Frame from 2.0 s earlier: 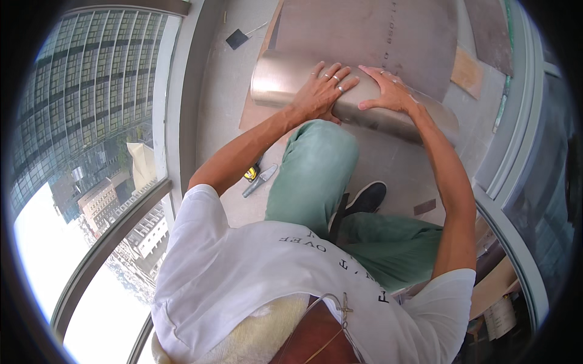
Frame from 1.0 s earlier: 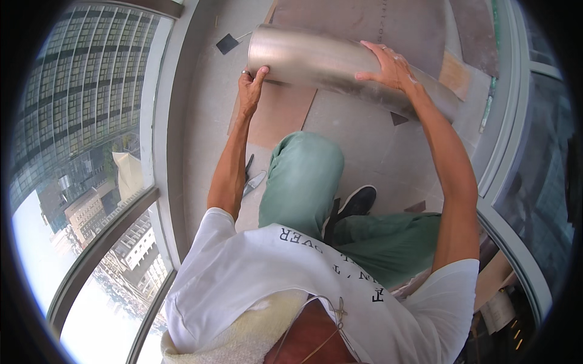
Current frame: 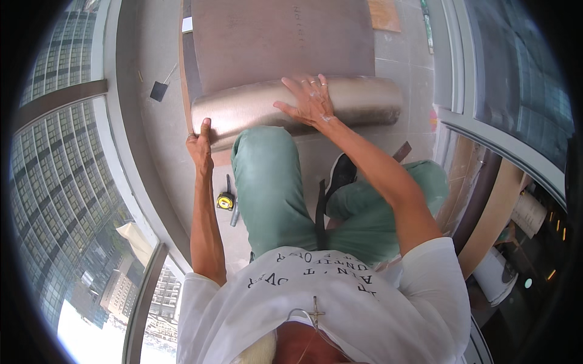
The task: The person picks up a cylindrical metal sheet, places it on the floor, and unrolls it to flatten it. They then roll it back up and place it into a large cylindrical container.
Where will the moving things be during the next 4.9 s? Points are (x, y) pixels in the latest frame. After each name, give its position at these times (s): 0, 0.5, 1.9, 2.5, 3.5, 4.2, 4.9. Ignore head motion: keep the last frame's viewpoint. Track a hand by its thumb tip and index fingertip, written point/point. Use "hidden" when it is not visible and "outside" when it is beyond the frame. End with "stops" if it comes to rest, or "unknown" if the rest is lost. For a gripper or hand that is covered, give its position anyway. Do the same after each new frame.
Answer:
rolled metallic sheet: (296, 106) (298, 102) (302, 109) (302, 96) (301, 94) (303, 119) (308, 107)
left hand: (206, 118)/(206, 127) (216, 134)/(212, 129) (217, 124)/(212, 127) (223, 131)/(214, 125) (225, 127)/(200, 120) (273, 123)/(272, 94) (274, 103)/(270, 73)
right hand: (277, 104)/(289, 79) (281, 88)/(293, 78) (292, 90)/(306, 80) (285, 60)/(303, 76) (274, 78)/(290, 67) (288, 111)/(294, 99) (287, 105)/(293, 80)

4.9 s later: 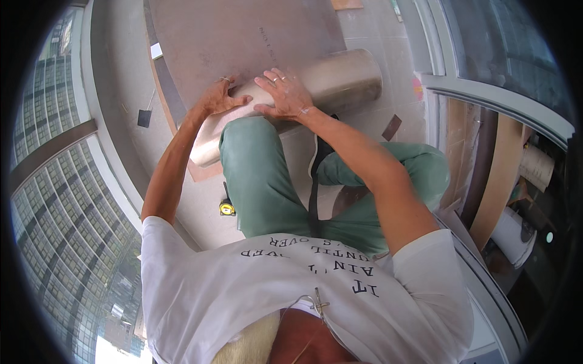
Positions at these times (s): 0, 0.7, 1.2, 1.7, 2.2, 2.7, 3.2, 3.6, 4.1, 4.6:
rolled metallic sheet: (282, 102) (273, 81) (279, 88) (287, 95) (279, 79) (266, 51) (267, 45) (274, 39) (288, 85) (295, 98)
left hand: (248, 106)/(239, 79) (244, 101)/(232, 65) (255, 106)/(251, 74) (265, 115)/(256, 78) (246, 97)/(241, 65) (252, 94)/(236, 43) (240, 79)/(225, 33) (234, 66)/(222, 30) (259, 101)/(252, 74) (283, 123)/(274, 78)
right hand: (261, 105)/(261, 80) (268, 113)/(253, 71) (277, 127)/(257, 86) (285, 129)/(261, 88) (274, 109)/(257, 68) (252, 37)/(250, 20) (351, 7)/(363, 12) (349, 2)/(353, 1) (368, 40)/(370, 51) (364, 48)/(374, 61)

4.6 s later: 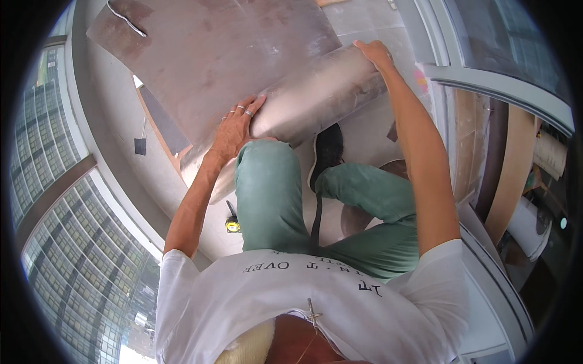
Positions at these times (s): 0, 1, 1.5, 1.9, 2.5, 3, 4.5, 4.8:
rolled metallic sheet: (284, 111) (274, 103) (265, 90) (265, 81) (283, 109) (275, 100) (259, 89) (247, 74)
left hand: (272, 143)/(256, 95) (264, 141)/(253, 98) (248, 138)/(231, 83) (231, 121)/(221, 73) (248, 133)/(240, 96) (252, 126)/(242, 85) (256, 119)/(242, 70) (242, 95)/(230, 48)
right hand: (353, 42)/(367, 54) (350, 36)/(362, 40) (340, 17)/(351, 22) (357, 44)/(362, 56) (351, 47)/(361, 56) (344, 33)/(364, 31) (258, 76)/(255, 59) (246, 51)/(248, 38)

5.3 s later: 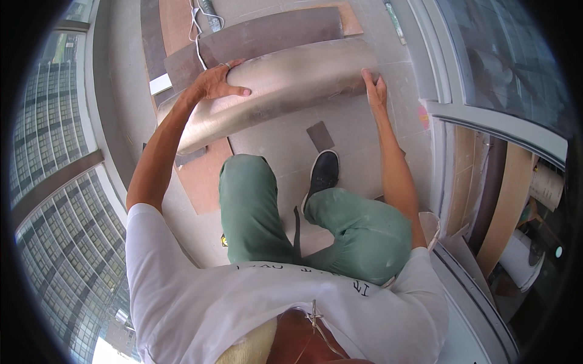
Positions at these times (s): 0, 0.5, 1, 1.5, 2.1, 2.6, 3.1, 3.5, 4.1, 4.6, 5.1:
rolled metallic sheet: (269, 87) (301, 143) (313, 144) (305, 135) (304, 131) (304, 137) (307, 134) (315, 132) (408, 148) (526, 292) hidden
left hand: (249, 95)/(241, 61) (286, 144)/(277, 119) (286, 137)/(279, 120) (283, 109)/(271, 87) (295, 144)/(271, 102) (300, 152)/(273, 105) (303, 151)/(276, 108) (304, 154)/(280, 107) (386, 178)/(389, 111) (511, 331)/(551, 272) unknown
right hand: (364, 70)/(369, 68) (391, 128)/(390, 126) (380, 128)/(393, 120) (321, 126)/(320, 118) (319, 115)/(317, 108) (341, 148)/(357, 143) (314, 157)/(308, 145) (312, 158)/(305, 145) (386, 186)/(382, 156) (494, 320)/(496, 292) unknown

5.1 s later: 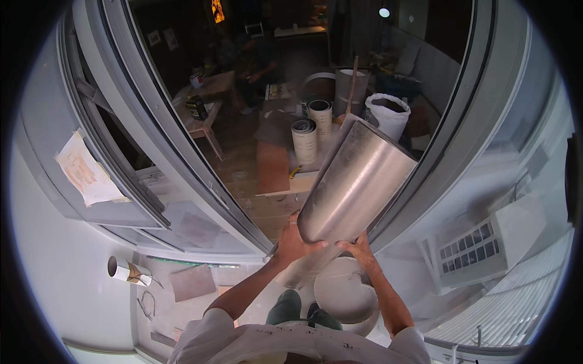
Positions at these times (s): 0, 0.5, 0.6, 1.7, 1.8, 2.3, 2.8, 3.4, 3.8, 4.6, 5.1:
rolled metallic sheet: (342, 200) (374, 108) (375, 96) (407, 65) (409, 72) (395, 97) (390, 116) (388, 117) (389, 102) stops
left hand: (325, 245)/(300, 210) (350, 138)/(330, 110) (350, 124)/(331, 98) (397, 70)/(383, 53) (400, 78)/(386, 62) (391, 107)/(378, 98) (383, 126)/(378, 116) (368, 113)/(367, 113) (376, 85)/(369, 84) (352, 89)/(354, 92) (299, 86)/(300, 93)
right hand: (337, 245)/(356, 218) (363, 142)/(376, 131) (363, 128)/(376, 121) (404, 71)/(412, 66) (405, 78)/(412, 74) (398, 108)/(406, 100) (395, 128)/(396, 123) (406, 129)/(405, 124) (413, 84)/(412, 90) (392, 53)/(395, 49) (320, 132)/(322, 139)

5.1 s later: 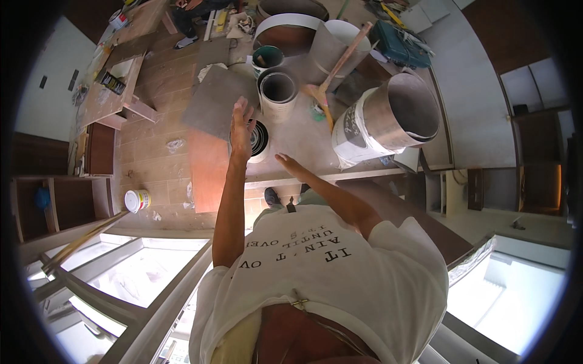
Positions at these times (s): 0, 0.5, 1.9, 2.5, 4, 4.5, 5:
left hand: (237, 106)/(242, 101) (234, 173)/(230, 170) (220, 274)/(217, 273) (173, 244)/(167, 238) (135, 139)/(138, 137) (140, 107)/(144, 105) (142, 81)/(144, 82)
right hand: (275, 156)/(278, 154) (314, 165)/(317, 162) (230, 188)/(232, 183) (252, 206)/(253, 204) (187, 137)/(194, 139) (190, 117)/(197, 120) (275, 44)/(283, 49)

